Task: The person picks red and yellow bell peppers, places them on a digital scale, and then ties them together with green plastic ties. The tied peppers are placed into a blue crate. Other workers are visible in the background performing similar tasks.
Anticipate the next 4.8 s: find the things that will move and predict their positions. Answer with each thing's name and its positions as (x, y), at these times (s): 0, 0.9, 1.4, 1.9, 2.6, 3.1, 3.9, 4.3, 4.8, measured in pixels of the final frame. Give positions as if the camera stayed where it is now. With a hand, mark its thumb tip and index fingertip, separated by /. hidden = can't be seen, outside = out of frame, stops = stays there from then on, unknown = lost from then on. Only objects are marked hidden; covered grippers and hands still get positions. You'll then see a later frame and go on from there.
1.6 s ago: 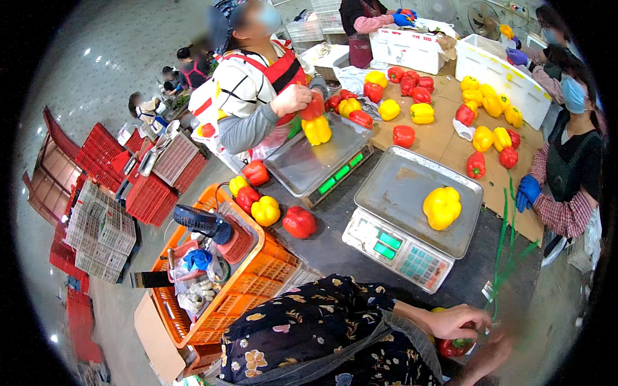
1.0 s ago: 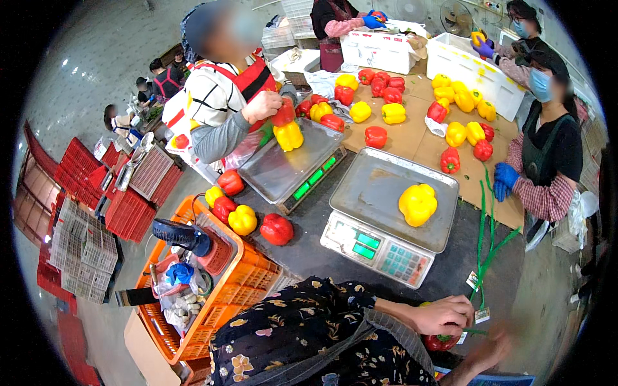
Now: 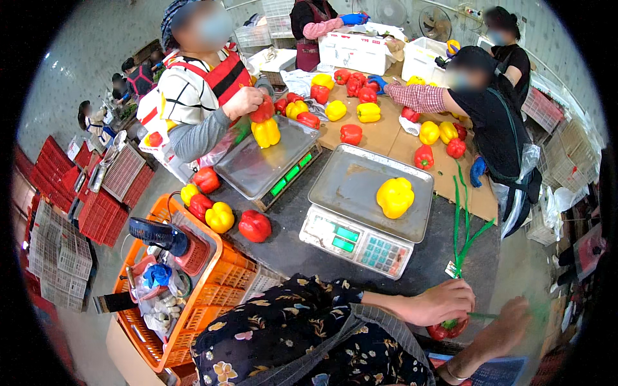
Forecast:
netted red and yellow pepper pair: (445, 323) (485, 275) (469, 339) (453, 342) (454, 326) (448, 316) (473, 384) (468, 374) (456, 368)
left hand: (460, 319)/(463, 313) (473, 212)/(481, 221) (506, 296)/(506, 295) (452, 349)/(473, 320) (468, 324)/(474, 290) (465, 296)/(469, 297) (454, 347)/(472, 329) (420, 362)/(450, 358) (418, 364)/(449, 360)
right hand: (519, 316)/(521, 301) (471, 334)/(462, 306) (473, 354)/(481, 340) (465, 348)/(469, 336) (421, 337)/(469, 329) (428, 335)/(459, 323) outside (466, 369)/(463, 379) (450, 357)/(455, 369)

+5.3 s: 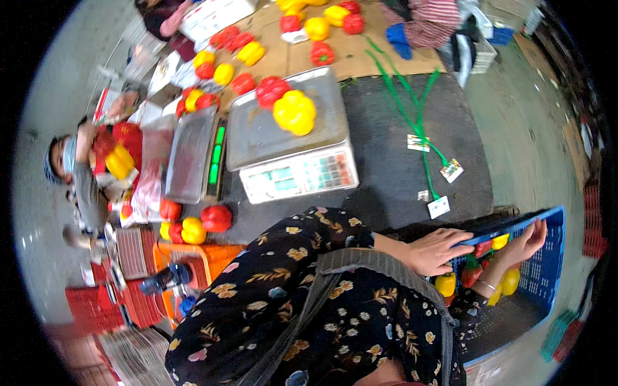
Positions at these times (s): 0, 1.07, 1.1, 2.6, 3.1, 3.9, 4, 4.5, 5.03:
green mesh bag with tag: (421, 145) (434, 117) (433, 118) (269, 216) (278, 214) stops
left hand: (448, 270)/(474, 248) (361, 221)/(372, 208) (359, 210)/(371, 198) (320, 199)/(323, 188) (339, 189)/(333, 181) (337, 195)/(329, 191) (336, 195)/(330, 190) (333, 200)/(327, 196) (335, 196)/(328, 189)
right hand: (533, 224)/(541, 221) (439, 130)/(443, 135) (438, 121)/(440, 127) (328, 213)/(322, 195) (339, 180)/(342, 177) (329, 190)/(331, 181) (329, 188)/(331, 180) (327, 196)/(326, 188) (328, 187)/(325, 181)

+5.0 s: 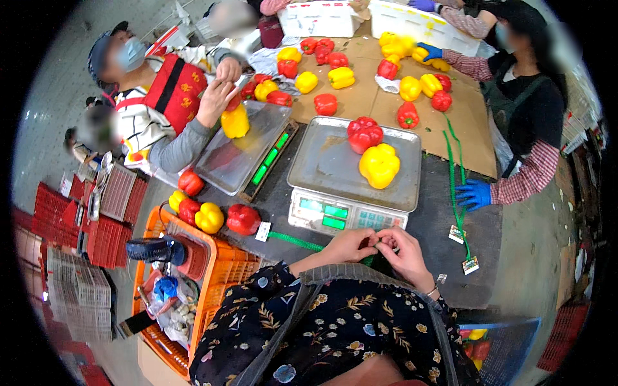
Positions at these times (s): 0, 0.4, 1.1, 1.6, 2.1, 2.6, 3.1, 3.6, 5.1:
green mesh bag with tag: (322, 249) (318, 247) (320, 250) (322, 251) (357, 243) (351, 241) (345, 250) (345, 256) (338, 254)
left hand: (375, 252)/(372, 243) (372, 233)/(370, 230) (380, 235)/(380, 225) (381, 244)/(379, 239) (375, 263)/(369, 244) (342, 228)/(346, 227) (332, 226)/(341, 235) (323, 223)/(332, 227) (335, 259)/(334, 254)
right hand: (380, 244)/(380, 237) (382, 244)/(385, 230) (383, 250)/(379, 237) (386, 242)/(392, 250) (397, 232)/(393, 232) (381, 241)/(386, 238) (363, 262)/(361, 253) (369, 258)/(363, 255) (394, 187)/(412, 165)

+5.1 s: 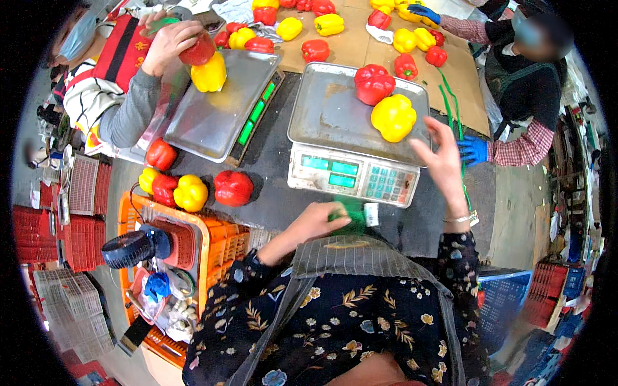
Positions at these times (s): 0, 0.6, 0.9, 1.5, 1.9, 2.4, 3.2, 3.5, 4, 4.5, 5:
green mesh bag with tag: (350, 216) (303, 214) (299, 210) (295, 219) (296, 223) (307, 211) stops
large yellow bell pepper: (393, 118) (443, 111) (445, 116) (437, 78) stops
netted red and yellow pepper pair: (204, 63) (204, 63) (204, 63) (204, 63) (310, 58) (351, 43) (417, 82) (426, 92) (433, 102) (443, 119) (451, 143)
left hand: (347, 222)/(343, 216) (300, 210)/(294, 210) (302, 211)/(293, 206) (293, 209)/(285, 207) (299, 217)/(290, 211) (311, 130)/(297, 98) (420, 117)/(388, 63) (420, 99)/(396, 56) (428, 90)/(402, 49) (425, 96)/(418, 59) (454, 99)/(436, 78)
right hand: (413, 143)/(428, 121) (463, 110)/(430, 96) (465, 112)/(431, 97) (410, 61)/(427, 49) (300, 54)/(302, 41) (400, 42)/(372, 43) (441, 117)/(433, 80) (443, 130)/(438, 93) (446, 145)/(443, 104) (454, 163)/(451, 116) (472, 168)/(452, 140)

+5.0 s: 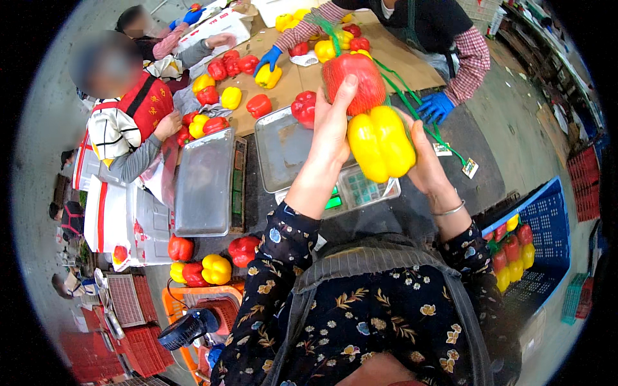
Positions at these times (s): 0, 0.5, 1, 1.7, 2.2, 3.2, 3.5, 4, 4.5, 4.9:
green mesh bag with tag: (311, 240) (311, 240) (311, 240) (311, 240) (311, 240) (311, 240) (311, 240) (309, 257) (382, 208) (379, 214)
netted red and yellow pepper pair: (368, 114) (407, 117) (436, 154) (519, 256) (489, 255) stops
left hand: (350, 77)/(339, 70) (367, 84)/(390, 82) (451, 134)/(423, 95) (429, 189)/(429, 167) (402, 200)/(404, 181) (387, 227)/(392, 208) (339, 222)/(338, 215) (310, 263)/(306, 254) (375, 206)/(376, 201) (382, 230)/(383, 204)
right hand: (415, 120)/(388, 110) (451, 134)/(406, 123) (446, 180)/(458, 137) (525, 255)/(521, 252) (490, 248)/(496, 256) (521, 194)/(525, 184) (398, 182)/(395, 178) (384, 194)/(381, 190) (376, 223)/(366, 197) (382, 210)/(376, 203)

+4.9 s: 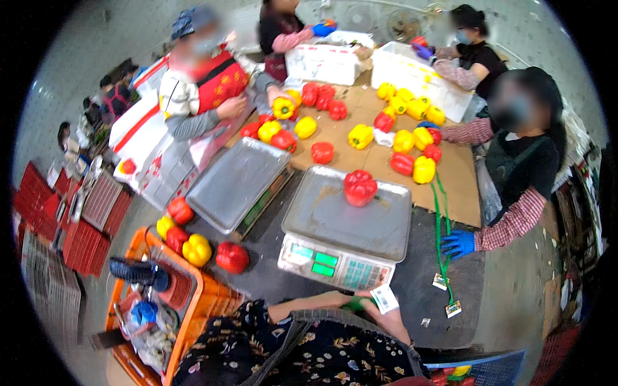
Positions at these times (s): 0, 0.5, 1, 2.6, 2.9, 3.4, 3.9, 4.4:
green mesh bag with tag: (357, 304) (359, 301) (328, 302) (345, 312) (354, 312) (369, 312) stops
left hand: (351, 317)/(366, 298) (344, 311)/(342, 305) (292, 302)/(297, 290) (348, 319)/(354, 313) (347, 321)/(355, 311) (352, 325)/(365, 321) stops
right hand: (362, 303)/(361, 295) (377, 295)/(380, 289) (372, 314)/(375, 307) (362, 279)/(366, 280) (359, 278)/(360, 275) outside outside outside

